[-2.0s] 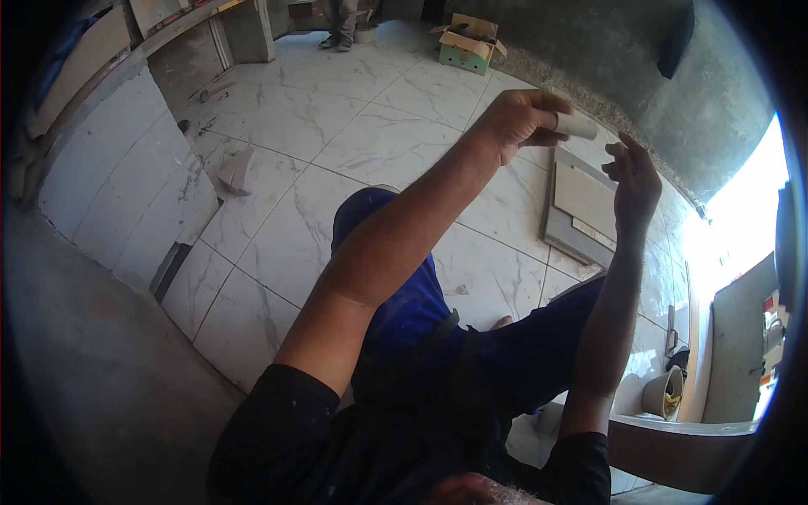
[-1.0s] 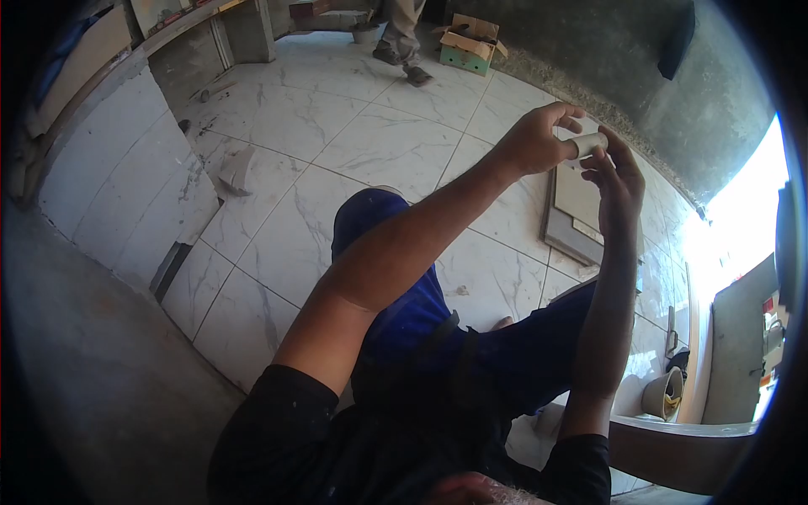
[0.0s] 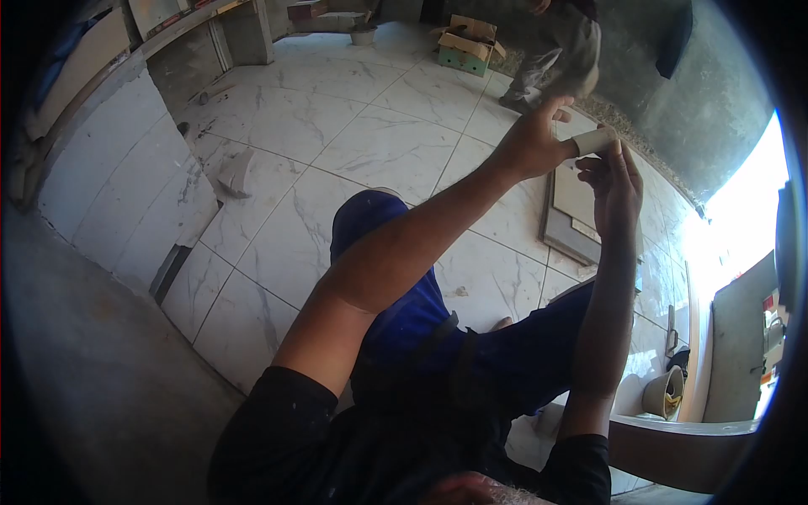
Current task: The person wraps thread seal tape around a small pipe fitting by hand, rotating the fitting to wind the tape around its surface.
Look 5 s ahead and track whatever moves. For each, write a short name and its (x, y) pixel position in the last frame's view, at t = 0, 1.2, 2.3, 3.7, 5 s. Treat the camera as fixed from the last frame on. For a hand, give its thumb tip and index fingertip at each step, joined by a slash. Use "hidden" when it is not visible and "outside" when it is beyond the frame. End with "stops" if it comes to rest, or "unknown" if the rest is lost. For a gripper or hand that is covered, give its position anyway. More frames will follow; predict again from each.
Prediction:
left hand: (589, 149)/(562, 102) (587, 153)/(574, 98) (577, 165)/(584, 118) (584, 170)/(579, 113) (589, 149)/(585, 106)
right hand: (615, 145)/(598, 130) (603, 145)/(591, 129) (573, 156)/(594, 126) (581, 148)/(595, 126) (613, 145)/(594, 128)

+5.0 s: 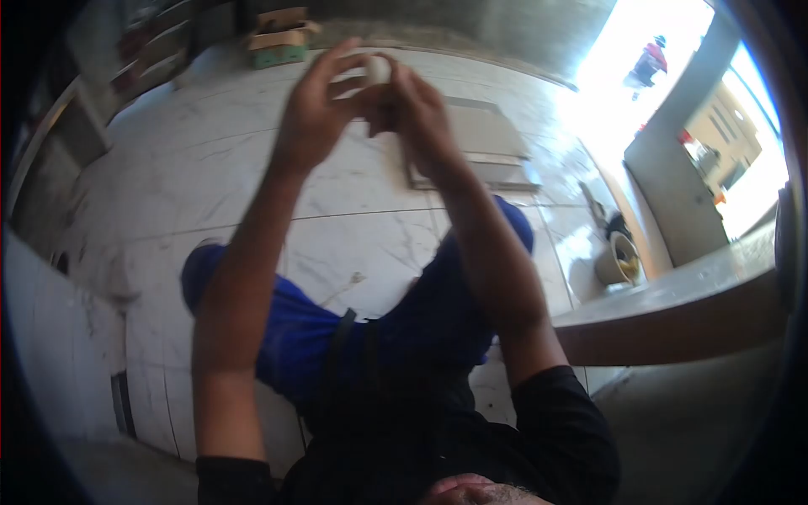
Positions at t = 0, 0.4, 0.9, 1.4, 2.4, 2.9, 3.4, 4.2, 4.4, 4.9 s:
small off-white pipe fitting: (376, 71) (367, 65) (371, 70) (375, 78) (355, 65) (367, 70) (367, 66) (382, 77) (384, 73) (381, 69)
left hand: (369, 88)/(351, 44) (363, 72)/(344, 43) (365, 73)/(346, 49) (366, 81)/(347, 52) (360, 78)/(329, 48) (367, 74)/(344, 52) (350, 65)/(340, 47) (367, 81)/(350, 57) (369, 83)/(359, 58) (368, 74)/(352, 55)
right hand: (396, 67)/(376, 60) (377, 75)/(374, 62) (387, 68)/(393, 56) (389, 68)/(393, 53) (383, 71)/(371, 60) (387, 79)/(396, 59) (379, 84)/(399, 58) (399, 82)/(430, 53) (400, 76)/(421, 52) (394, 76)/(421, 48)

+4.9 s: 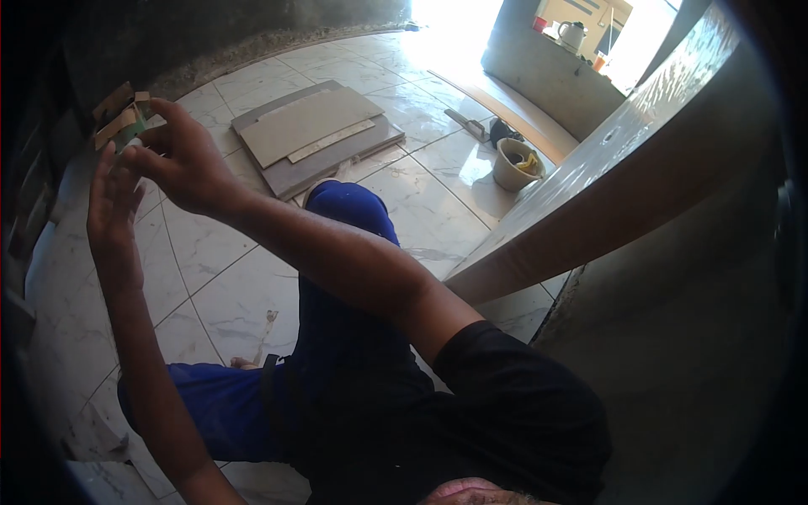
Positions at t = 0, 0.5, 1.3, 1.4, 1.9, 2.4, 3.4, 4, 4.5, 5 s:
small off-white pipe fitting: (130, 151) (137, 167) (115, 166) (117, 165) (116, 163) (127, 163) hidden hidden hidden (56, 249)
right hand: (131, 159)/(158, 103) (128, 163)/(158, 98) (120, 165)/(128, 150) (121, 163)/(131, 146) (119, 174)/(132, 143) (122, 159)/(132, 133) (131, 222)/(131, 203) (151, 233)/(152, 218) (166, 257)/(160, 243) (132, 274)/(106, 208)

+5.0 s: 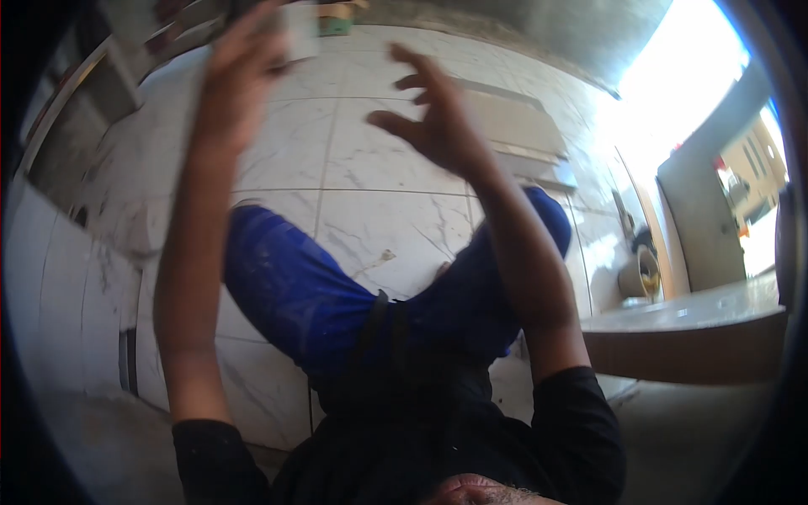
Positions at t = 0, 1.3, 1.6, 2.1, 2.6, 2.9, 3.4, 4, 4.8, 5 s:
small off-white pipe fitting: (298, 32) (450, 41) (449, 34) (450, 33) (453, 41) (442, 27) (447, 38) (457, 44) (456, 45) (447, 36)
left hand: (273, 37)/(281, 9) (456, 47)/(436, 32) (452, 39)/(431, 24) (459, 43)/(433, 23) (470, 57)/(429, 16) (458, 42)/(420, 6) (453, 37)/(421, 13) (469, 56)/(433, 30) (467, 56)/(435, 31) (460, 46)/(431, 21)
right hand: (373, 121)/(395, 49) (458, 42)/(458, 35) (469, 40)/(458, 29) (482, 42)/(469, 27) (488, 40)/(475, 25) (477, 41)/(462, 25) (464, 46)/(464, 27) (485, 39)/(475, 25) (478, 42)/(478, 27) (475, 42)/(471, 26)

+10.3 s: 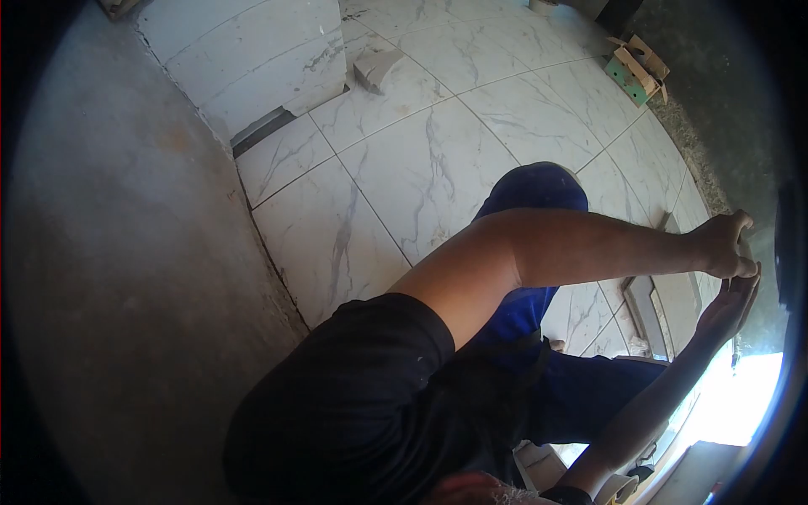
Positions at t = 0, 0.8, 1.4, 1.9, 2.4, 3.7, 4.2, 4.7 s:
small off-white pipe fitting: (745, 250) (745, 250) (740, 254) (746, 247) (743, 258) (743, 277) stops
left hand: (742, 273)/(739, 223) (742, 278)/(738, 227) (741, 278)/(739, 233) (752, 264)/(746, 241) (746, 280)/(742, 233) (740, 286)/(743, 263) (748, 274)/(745, 257) (747, 279)/(745, 254)

